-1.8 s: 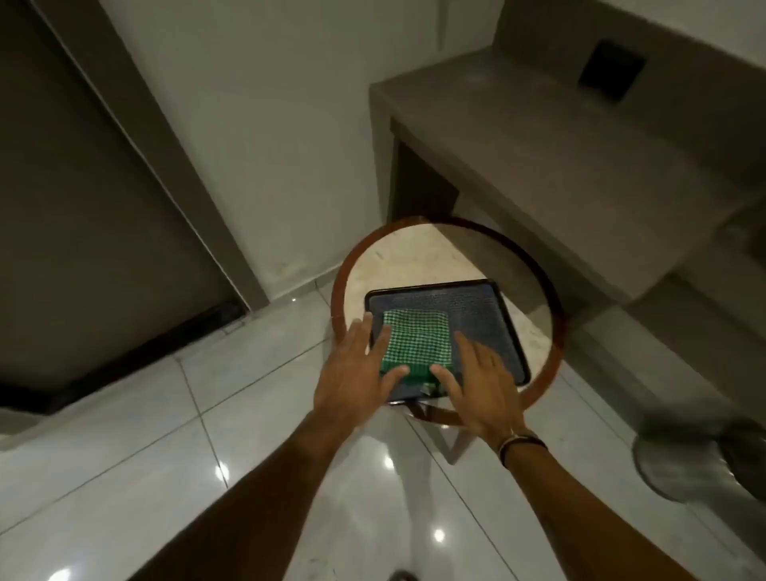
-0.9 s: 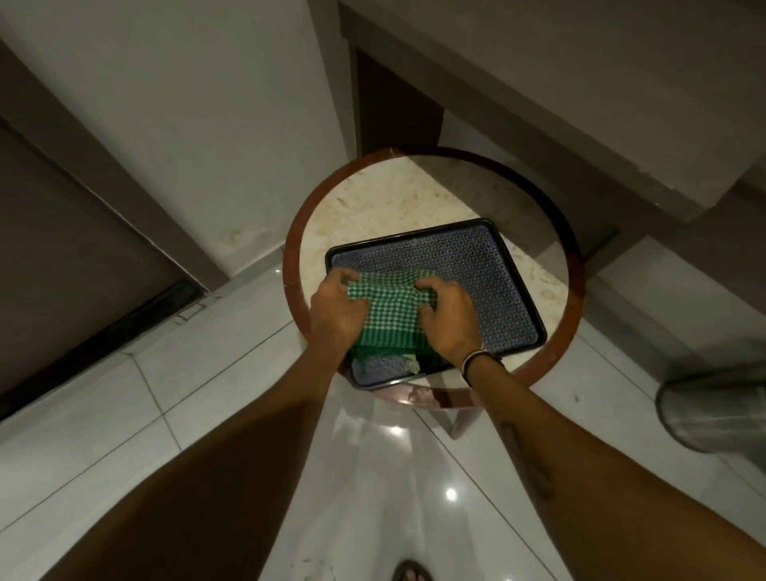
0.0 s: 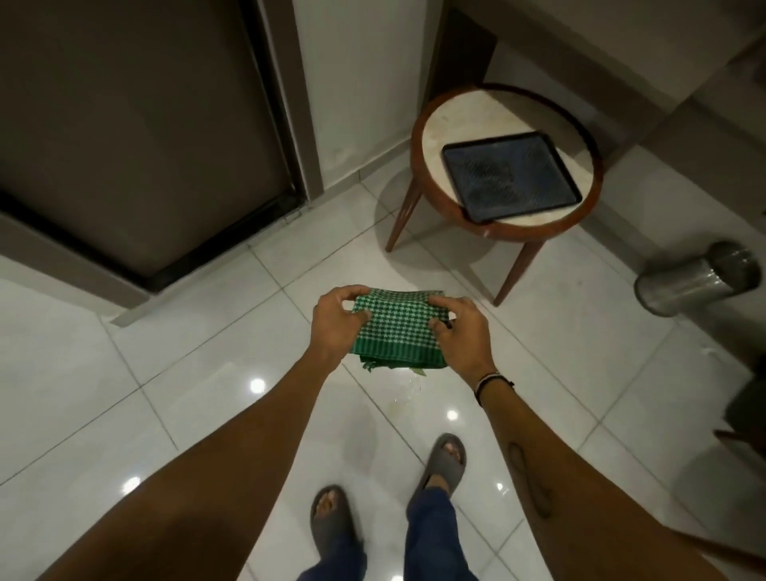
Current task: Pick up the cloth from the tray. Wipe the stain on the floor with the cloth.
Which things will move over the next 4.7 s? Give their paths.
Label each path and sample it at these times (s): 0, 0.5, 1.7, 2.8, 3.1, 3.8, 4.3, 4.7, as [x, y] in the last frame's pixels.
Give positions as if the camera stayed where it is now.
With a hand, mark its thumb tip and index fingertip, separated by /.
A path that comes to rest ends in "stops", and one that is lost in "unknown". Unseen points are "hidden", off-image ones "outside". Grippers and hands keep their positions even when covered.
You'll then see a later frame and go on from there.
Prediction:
green checkered cloth: [400, 327] [392, 447] [403, 444] [383, 449] [375, 443] [346, 447] [359, 431] [392, 428]
left hand: [366, 316]/[366, 292] [361, 443]/[365, 411] [375, 445]/[366, 418] [339, 454]/[315, 414] [338, 459]/[314, 413] [333, 467]/[314, 415] [338, 464]/[315, 414] [366, 443]/[349, 404]
right hand: [434, 325]/[431, 302] [421, 450]/[427, 424] [393, 450]/[403, 428] [368, 460]/[367, 434] [359, 453]/[357, 428] [333, 467]/[322, 446] [344, 444]/[341, 420] [376, 435]/[379, 412]

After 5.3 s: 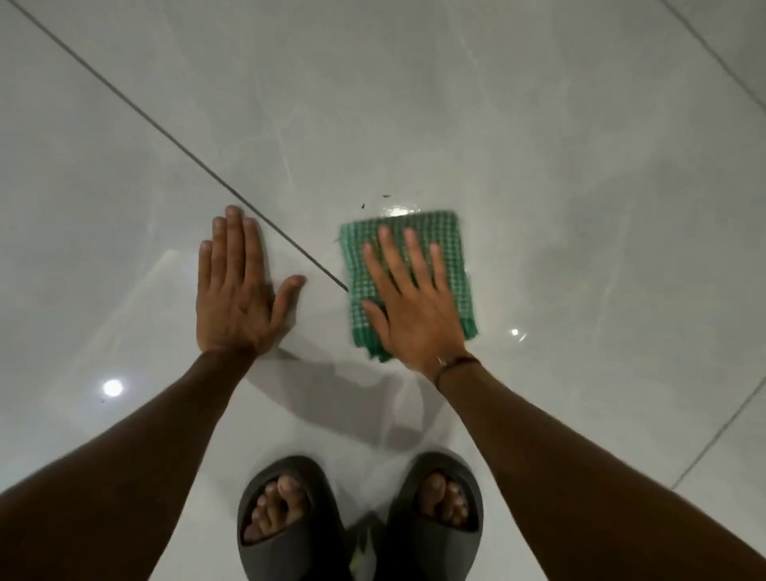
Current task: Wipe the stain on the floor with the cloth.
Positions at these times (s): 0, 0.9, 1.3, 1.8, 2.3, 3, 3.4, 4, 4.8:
green checkered cloth: [406, 281] [419, 174] [479, 205] [480, 281] [475, 361] [478, 312] [393, 270] [413, 239] [387, 306]
left hand: [294, 272]/[239, 217] [280, 271]/[241, 218] [283, 275]/[241, 219] [282, 275]/[238, 223] [329, 272]/[293, 210] [284, 276]/[245, 219] [283, 276]/[242, 220] [283, 274]/[245, 221] [289, 273]/[247, 221]
right hand: [366, 296]/[381, 239] [389, 155]/[439, 126] [448, 187]/[494, 160] [434, 277]/[466, 233] [433, 380]/[445, 323] [450, 308]/[459, 261] [356, 282]/[365, 224] [372, 245]/[401, 192] [349, 329]/[356, 270]

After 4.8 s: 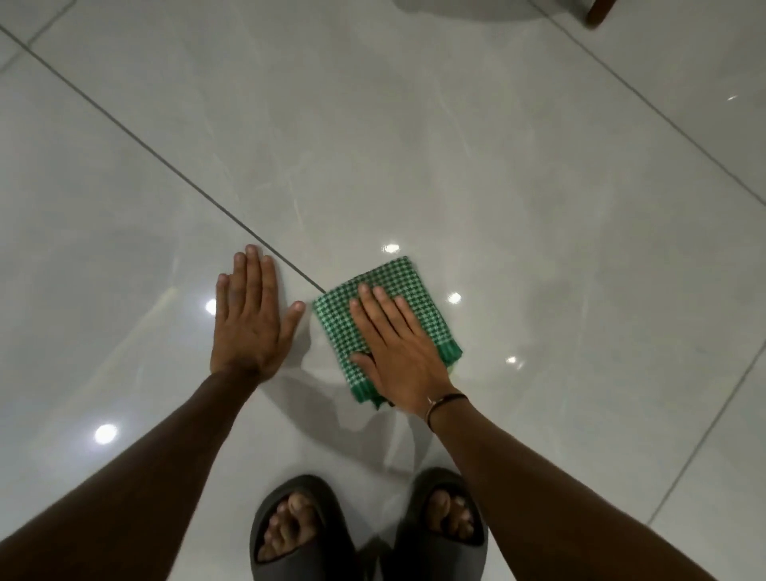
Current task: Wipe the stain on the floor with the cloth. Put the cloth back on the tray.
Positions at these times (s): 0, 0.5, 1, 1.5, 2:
green checkered cloth: [387, 328] [379, 306] hidden hidden hidden
left hand: [299, 301]/[260, 256] [328, 286]/[320, 293] unknown
right hand: [353, 350]/[358, 297] [408, 300]/[411, 301] unknown

